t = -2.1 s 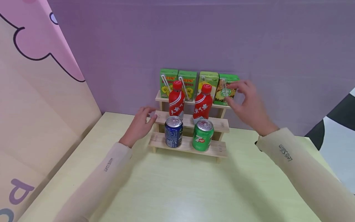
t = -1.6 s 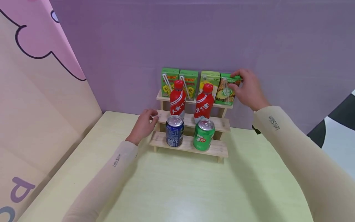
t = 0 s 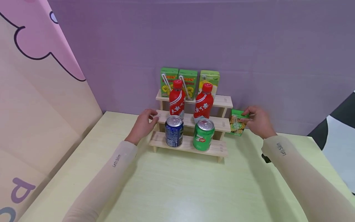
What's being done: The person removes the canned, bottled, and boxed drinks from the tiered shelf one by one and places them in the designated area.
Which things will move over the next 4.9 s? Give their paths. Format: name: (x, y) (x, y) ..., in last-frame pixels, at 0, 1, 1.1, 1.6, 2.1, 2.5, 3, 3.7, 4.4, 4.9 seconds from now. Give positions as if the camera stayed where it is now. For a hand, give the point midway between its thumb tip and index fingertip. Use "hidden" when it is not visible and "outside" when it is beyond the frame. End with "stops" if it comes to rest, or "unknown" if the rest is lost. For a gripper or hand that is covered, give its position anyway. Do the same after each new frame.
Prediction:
yellow-green drink carton: (209, 83) (209, 83) (209, 83) (209, 83) (208, 83) (216, 84) (244, 92) (263, 117) (253, 131) (252, 133)
right hand: (247, 119) (242, 107) (240, 102) (223, 80) (217, 81) (225, 82) (255, 88) (273, 114) (261, 126) (256, 108)

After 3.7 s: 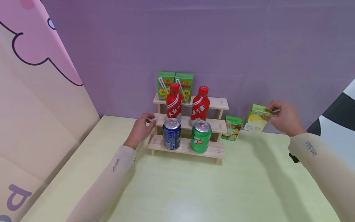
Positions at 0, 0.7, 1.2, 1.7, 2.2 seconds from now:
yellow-green drink carton: (258, 118) (249, 132) stops
right hand: (268, 115) (257, 127) (251, 109) (231, 92) (197, 79)

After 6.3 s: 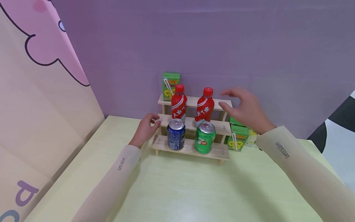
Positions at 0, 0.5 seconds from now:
right hand: (225, 101) (195, 83)

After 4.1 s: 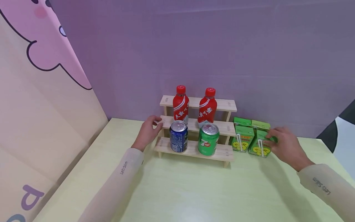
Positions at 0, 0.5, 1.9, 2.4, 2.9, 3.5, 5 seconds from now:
red drink bottle: (207, 108) (207, 108) (216, 105) (242, 112) (258, 137) (246, 148) (242, 149)
right hand: (268, 141) (257, 127) (222, 99) (250, 105) (267, 130) (254, 141) (215, 111)

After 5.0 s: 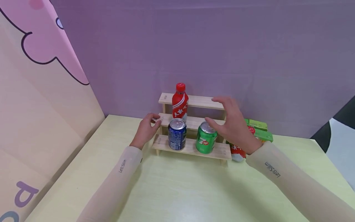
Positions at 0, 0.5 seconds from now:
right hand: (214, 110) (184, 96)

